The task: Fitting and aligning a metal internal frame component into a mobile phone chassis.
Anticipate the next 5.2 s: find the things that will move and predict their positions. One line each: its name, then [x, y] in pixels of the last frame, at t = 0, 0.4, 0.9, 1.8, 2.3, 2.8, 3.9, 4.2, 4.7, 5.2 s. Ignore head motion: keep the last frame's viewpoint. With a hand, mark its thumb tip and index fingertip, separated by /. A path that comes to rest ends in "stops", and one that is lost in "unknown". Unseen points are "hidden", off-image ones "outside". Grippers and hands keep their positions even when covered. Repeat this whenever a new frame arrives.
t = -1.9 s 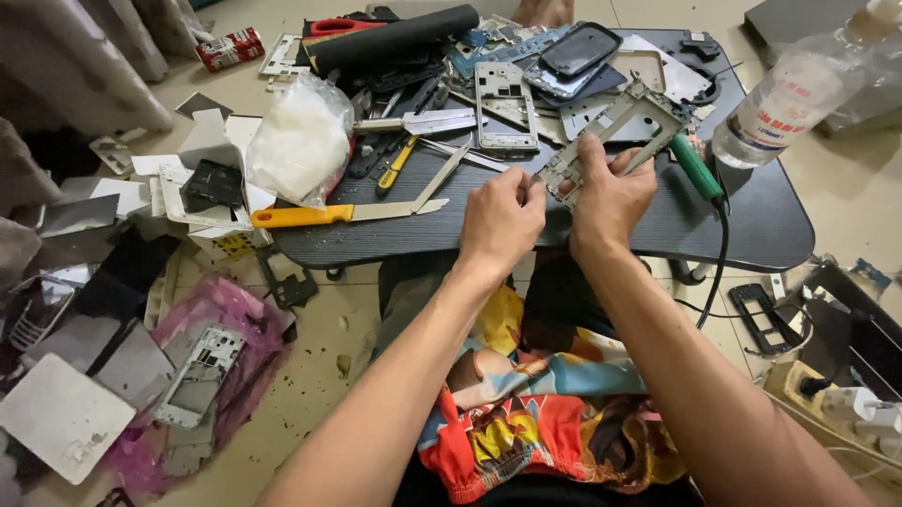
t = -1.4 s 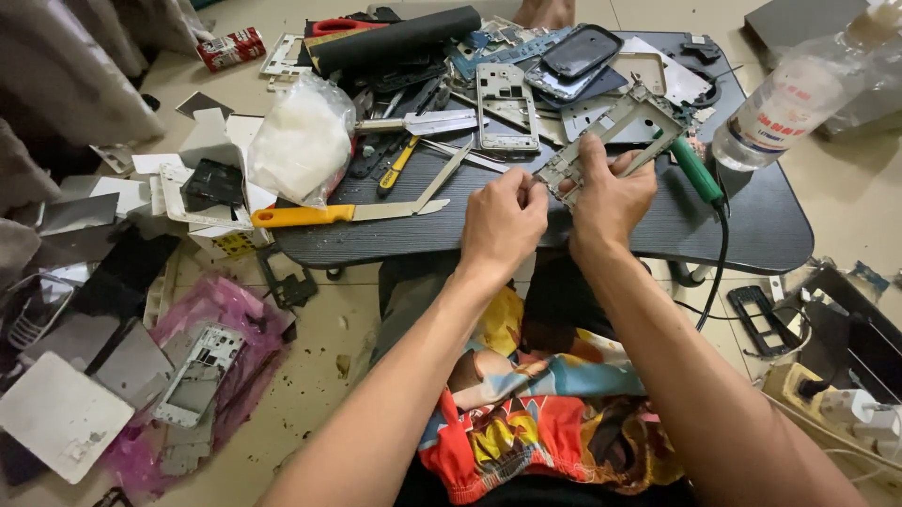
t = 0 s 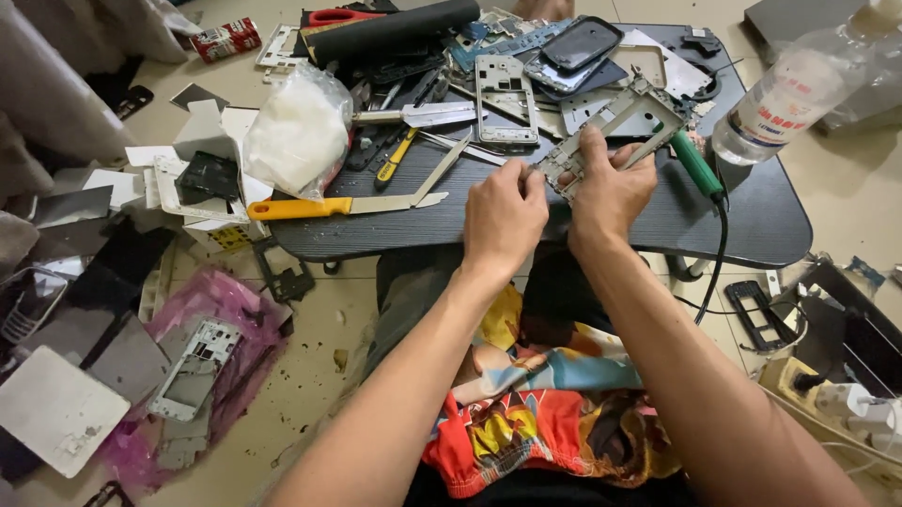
silver metal phone frame: [610, 138] [610, 137] [611, 136] [606, 138] [605, 139] [606, 140] [565, 162] stops
left hand: [537, 177]/[538, 196] [538, 179]/[540, 196] [536, 179]/[536, 197] [537, 184]/[536, 197] [536, 179]/[538, 192] [541, 188]/[541, 202] [519, 174]/[525, 176] stops
right hand: [596, 130]/[614, 155] [595, 129]/[612, 154] [591, 127]/[609, 155] [593, 123]/[609, 154] [591, 123]/[605, 150] [591, 127]/[608, 154] [539, 150]/[559, 150] [539, 154]/[562, 155] [539, 156]/[569, 161] [541, 155]/[574, 161]

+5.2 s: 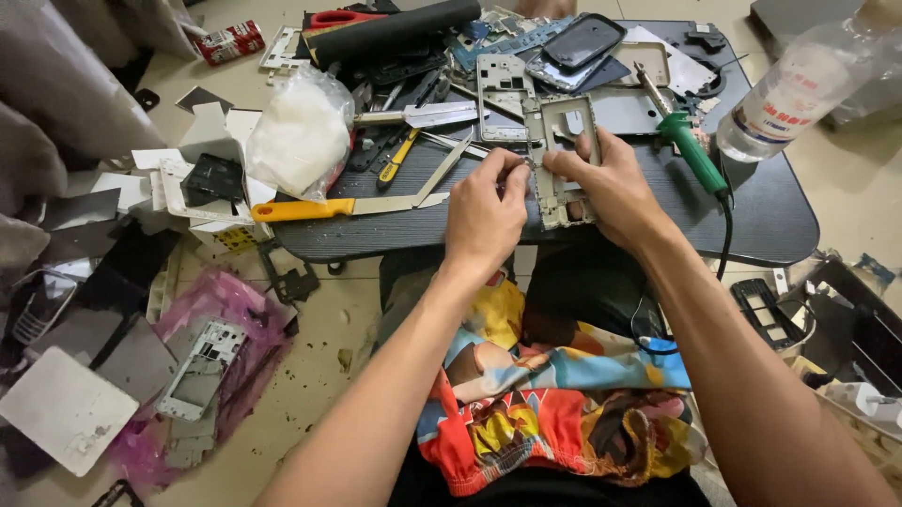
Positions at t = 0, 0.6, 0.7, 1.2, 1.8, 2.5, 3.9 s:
silver metal phone frame: [567, 159] [569, 159] [568, 159] [567, 160] [558, 168] [567, 184] [579, 169]
left hand: [521, 166]/[530, 172] [527, 172]/[533, 176] [525, 170]/[533, 176] [525, 181]/[531, 186] [512, 159]/[521, 164] [523, 170]/[531, 173] [536, 191]/[533, 202]
right hand: [545, 153]/[578, 159] [546, 153]/[582, 159] [546, 153]/[582, 159] [546, 159]/[582, 162] [538, 154]/[560, 141] [543, 166]/[576, 115] [566, 149]/[617, 99]

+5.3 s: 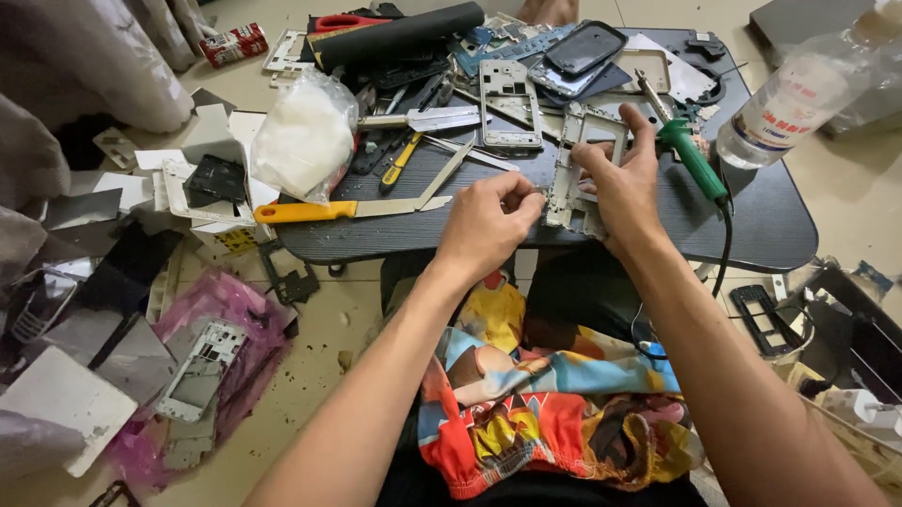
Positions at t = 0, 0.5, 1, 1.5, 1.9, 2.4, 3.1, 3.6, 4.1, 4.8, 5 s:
silver metal phone frame: [586, 172] [585, 174] [583, 175] [584, 172] [584, 167] [567, 151] [579, 161] [570, 168] stops
left hand: [540, 200]/[538, 211] [539, 206]/[533, 221] [537, 208]/[532, 220] [544, 202]/[537, 219] [540, 193]/[539, 197] [535, 189]/[534, 190] [528, 173]/[528, 167] [528, 187]/[533, 189] stops
right hand: [578, 148]/[629, 108] [578, 153]/[628, 110] [573, 155]/[621, 110] [577, 150]/[629, 108] [578, 136]/[629, 114] [551, 144]/[566, 148] [561, 151]/[584, 146] [553, 162]/[578, 161] [549, 167]/[578, 167] stops

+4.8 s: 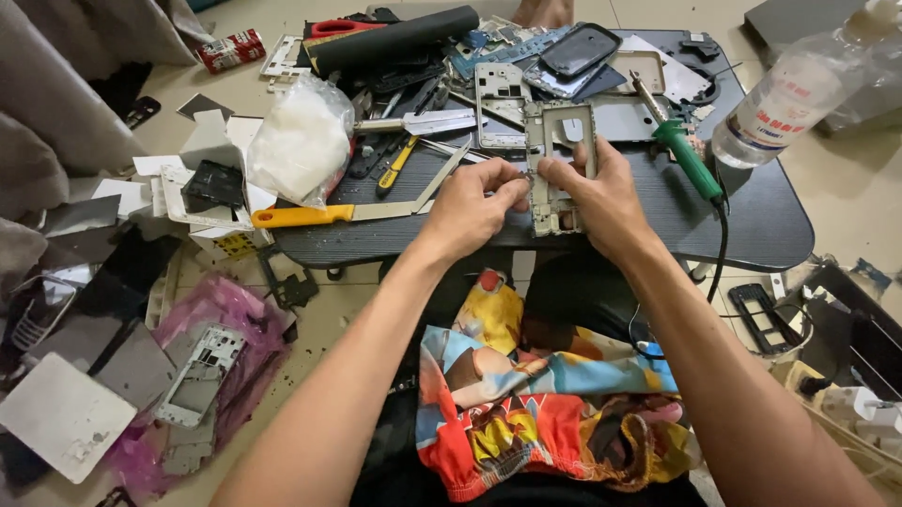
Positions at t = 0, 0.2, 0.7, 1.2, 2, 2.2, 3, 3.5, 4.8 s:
left hand: [521, 189]/[529, 191] [519, 193]/[527, 195] [517, 198]/[527, 205] [518, 195]/[524, 207] [520, 183]/[527, 191] [518, 180]/[526, 188] [511, 184]/[518, 192] [503, 183]/[509, 195] [518, 180]/[525, 189]

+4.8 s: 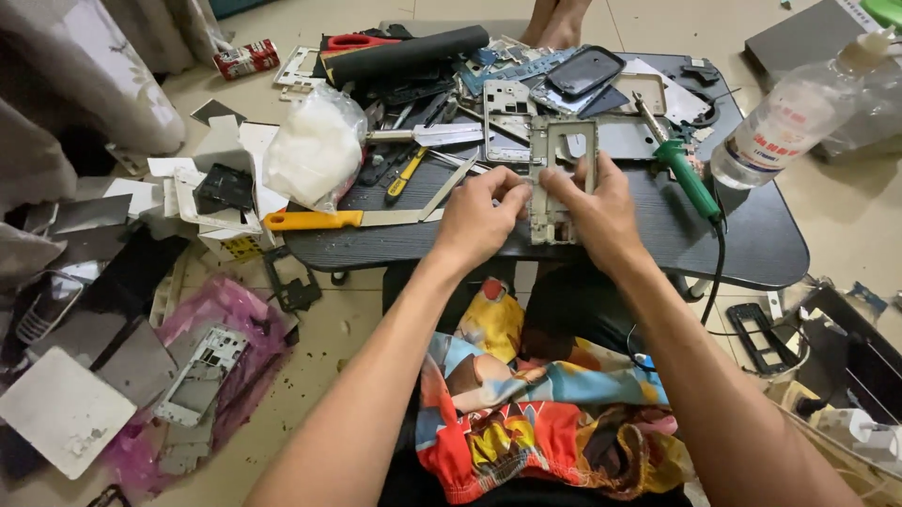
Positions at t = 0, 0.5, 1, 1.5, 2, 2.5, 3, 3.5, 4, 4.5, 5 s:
left hand: [527, 192]/[533, 201] [528, 196]/[534, 204] [527, 192]/[532, 201] [524, 196]/[530, 209] [527, 196]/[533, 205] [517, 186]/[524, 192] [522, 188]/[526, 203] [525, 191]/[530, 199] [516, 190]/[526, 187] stops
right hand: [547, 170]/[576, 178] [554, 164]/[583, 176] [543, 169]/[572, 178] [545, 176]/[570, 183] [546, 172]/[573, 181] [544, 177]/[570, 182] [543, 177]/[569, 181] [550, 174]/[602, 147] [547, 174]/[602, 148] [548, 178]/[620, 138] [542, 179]/[604, 134]

